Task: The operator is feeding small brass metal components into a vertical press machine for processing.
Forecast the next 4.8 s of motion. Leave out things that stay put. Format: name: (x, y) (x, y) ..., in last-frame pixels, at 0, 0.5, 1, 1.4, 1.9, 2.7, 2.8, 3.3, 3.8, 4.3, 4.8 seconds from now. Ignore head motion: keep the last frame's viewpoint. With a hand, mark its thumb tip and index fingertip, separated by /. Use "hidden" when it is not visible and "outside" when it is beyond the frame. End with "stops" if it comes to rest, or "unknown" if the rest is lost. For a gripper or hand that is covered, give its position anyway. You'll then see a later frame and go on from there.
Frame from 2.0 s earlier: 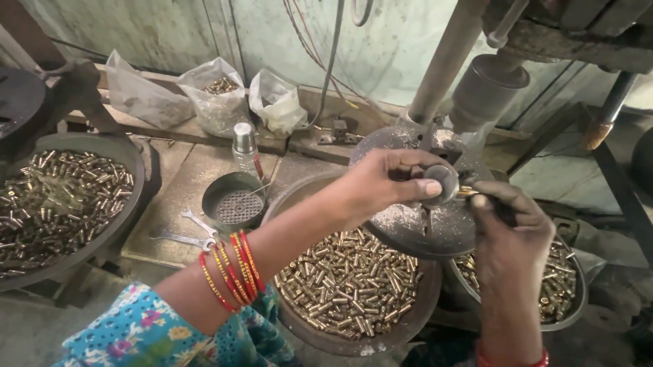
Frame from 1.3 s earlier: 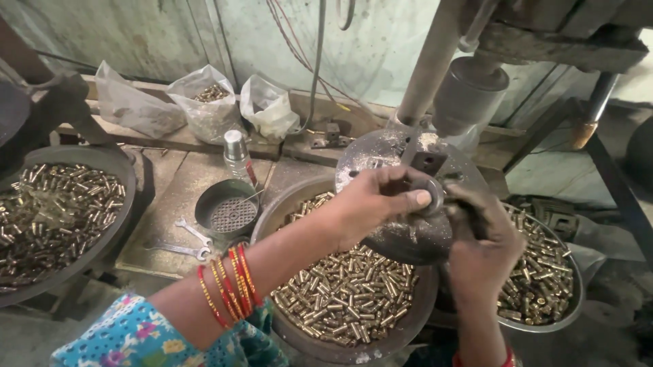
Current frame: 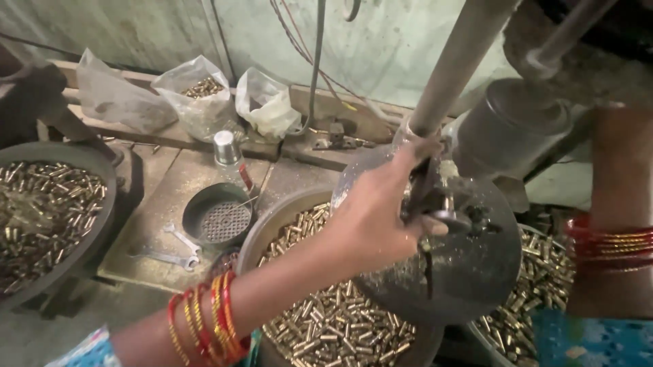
round dark metal holder: (447, 219) (460, 223) (459, 227) (416, 243) (428, 224) (452, 231) (457, 229) (453, 222) (465, 235) (455, 226) (460, 232)
small brass component: hidden hidden hidden hidden (500, 231) (459, 207) (460, 208) (463, 211) (466, 215) hidden hidden
left hand: (437, 226)/(433, 140) (448, 220)/(444, 156) (466, 239)/(467, 221) (421, 252)/(425, 231) (427, 238)/(440, 211) (440, 235)/(457, 210) (444, 232)/(462, 206) (436, 213)/(440, 154) (448, 237)/(454, 151) (440, 222)/(438, 164) (464, 247)/(469, 219)
right hand: (587, 80)/(592, 62) (623, 113)/(641, 95) (484, 256)/(486, 254) (487, 248)/(494, 246) (525, 238)/(529, 224) (483, 252)/(485, 233) (483, 255)/(483, 238) (638, 210)/outside (625, 86)/(636, 71) (591, 133)/(598, 137) (482, 246)/(485, 235)

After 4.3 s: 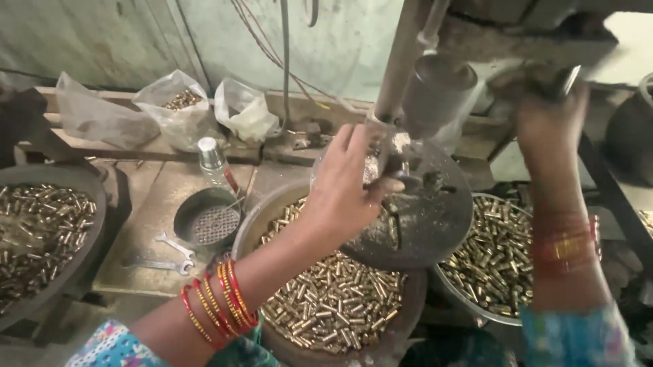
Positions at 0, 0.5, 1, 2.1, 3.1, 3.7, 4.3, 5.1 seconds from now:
round dark metal holder: (405, 182) (410, 187) (386, 199) (399, 190) (410, 187) (404, 183) (400, 197) (417, 198)
press lever with orange tip: (568, 83) (573, 104) (573, 104) (573, 104) hidden (579, 86) (571, 102) (571, 102)
left hand: (394, 182)/(385, 132) (414, 199)/(416, 175) (395, 214)/(399, 197) (398, 197)/(404, 175) (394, 183)/(390, 120) (392, 182)/(392, 138) (407, 207)/(411, 193) (415, 204)/(427, 181)
right hand: (525, 104)/(531, 107) (451, 217)/(453, 207) (460, 223)/(462, 207) (432, 195)/(434, 178) (534, 68)/(551, 45) (535, 96)/(552, 78) (435, 230)/(439, 221) (465, 209)/(468, 192)

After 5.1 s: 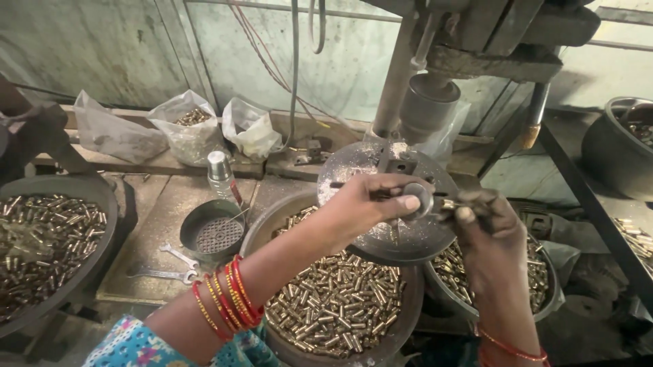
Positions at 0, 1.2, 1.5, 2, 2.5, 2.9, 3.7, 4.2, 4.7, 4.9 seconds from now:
round dark metal holder: (416, 200) (405, 186) (410, 187) (406, 190) (411, 189) (406, 185) (396, 192) (400, 205) stops
small brass component: (449, 204) (407, 170) (408, 173) (406, 177) (409, 177) hidden hidden hidden hidden hidden
small brass component: hidden hidden hidden hidden hidden hidden hidden (449, 204) (426, 203) (424, 206)
left hand: (415, 204)/(424, 186) (400, 193)/(405, 175) (406, 194)/(393, 151) (408, 192)/(391, 133) (412, 194)/(388, 136) (405, 188)/(410, 171) (405, 202)/(407, 190) (401, 216)/(410, 196) (402, 207)/(416, 189) (403, 209)/(415, 193)
right hand: (458, 210)/(461, 196) (432, 207)/(431, 193) (447, 207)/(449, 191) (518, 85)/(522, 74) (514, 89)/(520, 68) (468, 232)/(462, 217) (439, 251)/(437, 245) (461, 211)/(462, 198) (442, 200)/(441, 190) (437, 205)/(433, 196)

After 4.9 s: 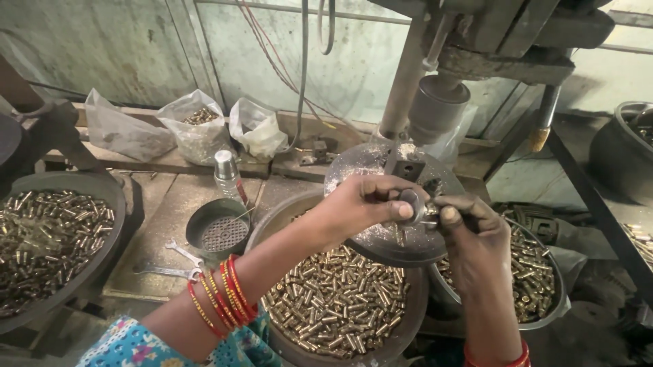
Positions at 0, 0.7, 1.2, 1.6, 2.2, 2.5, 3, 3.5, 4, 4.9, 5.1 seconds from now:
round dark metal holder: (410, 206) (402, 191) (410, 186) (409, 189) (409, 194) (410, 189) (411, 192) (390, 193) (415, 197) (410, 192) (410, 189)
press lever with orange tip: (545, 117) (545, 117) (545, 117) (544, 99) (545, 107) (545, 112) (546, 121) stops
small brass component: (432, 210) (406, 175) (410, 172) (407, 177) (406, 182) hidden hidden hidden hidden hidden hidden
small brass component: hidden hidden hidden hidden hidden hidden hidden hidden (440, 203) (411, 175) (410, 175)
left hand: (410, 213)/(423, 197) (394, 195)/(399, 176) (402, 185)/(399, 152) (400, 196)/(386, 133) (399, 194)/(385, 137) (400, 190)/(386, 146) (418, 200)/(420, 187) (395, 204)/(394, 184) (416, 200)/(431, 187) (406, 195)/(413, 176) (403, 189)/(411, 162)
right hand: (445, 210)/(441, 200) (435, 211)/(436, 193) (447, 207)/(449, 192) (519, 93)/(537, 79) (514, 80)/(515, 72) (512, 82)/(503, 73) (449, 230)/(449, 227) (479, 209)/(480, 206) (448, 206)/(448, 192) (441, 220)/(434, 200) (470, 210)/(467, 198)

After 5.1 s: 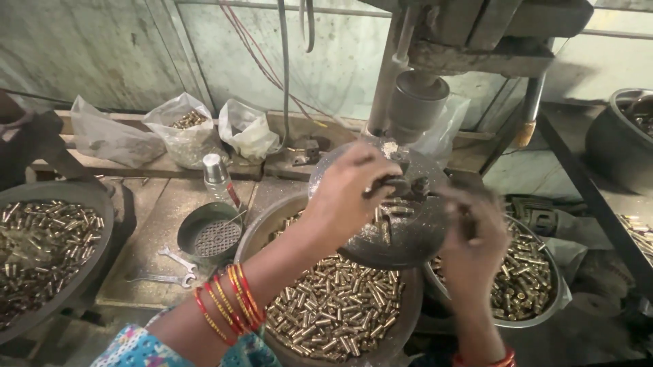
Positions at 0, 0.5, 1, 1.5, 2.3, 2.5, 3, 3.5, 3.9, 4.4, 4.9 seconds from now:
round dark metal holder: (394, 186) (392, 181) (393, 188) (393, 185) (366, 200) (370, 197) (395, 201) (395, 208) (389, 187) (389, 189) (393, 185)
press lever with orange tip: (531, 111) (531, 111) (531, 111) (531, 111) (531, 111) (531, 111) (531, 111) (531, 111) (531, 111) (531, 111) (518, 101)
small brass component: hidden hidden hidden hidden hidden hidden (423, 206) (417, 210) (391, 171) stops
left hand: (387, 186)/(393, 158) (386, 183)/(373, 124) (382, 187)/(367, 131) (388, 191)/(399, 172) (374, 207)/(372, 187) (376, 204)/(379, 185) (396, 205)/(411, 191) (398, 213)/(411, 196) (384, 195)/(391, 175) (381, 189)/(388, 160) (381, 188)/(374, 127)
right hand: (456, 205)/(452, 192) (509, 86)/(515, 65) (485, 79)/(490, 69) (455, 211)/(448, 198) (462, 223)/(463, 212) (477, 214)/(477, 199) (437, 208)/(435, 198) (426, 207)/(423, 196) (425, 206)/(424, 190) (447, 202)/(449, 190) (503, 99)/(517, 84)

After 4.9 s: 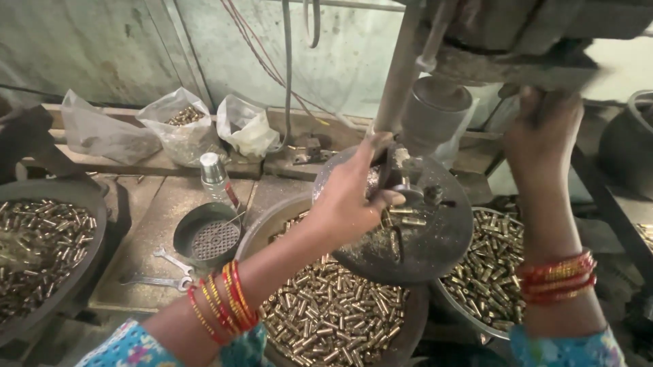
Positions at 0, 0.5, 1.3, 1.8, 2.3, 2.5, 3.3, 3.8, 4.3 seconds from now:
round dark metal holder: (407, 194) (410, 199) (385, 217) (353, 213) (348, 208) (348, 211) (363, 219) (371, 226) (359, 246)
press lever with orange tip: (544, 104) (549, 108) (560, 116) stops
bunch of brass components: (404, 217) (404, 217) (404, 217) (383, 218) (381, 220) (376, 219) (388, 220) (394, 228) hidden
left hand: (393, 196)/(388, 131) (393, 200)/(389, 137) (389, 225)/(399, 206) (353, 216)/(362, 195) (344, 211)/(355, 193) (343, 215)/(357, 195) (358, 224)/(371, 210) (367, 229)/(379, 216) (362, 252)/(371, 239)
right hand: (524, 100)/(540, 84) (520, 73)/(523, 59) (473, 237)/(468, 208) (397, 183)/(410, 188) (400, 195)/(407, 207) (397, 184)/(410, 194) (408, 204)/(412, 197) (407, 218)/(393, 198) (386, 243)/(381, 223)

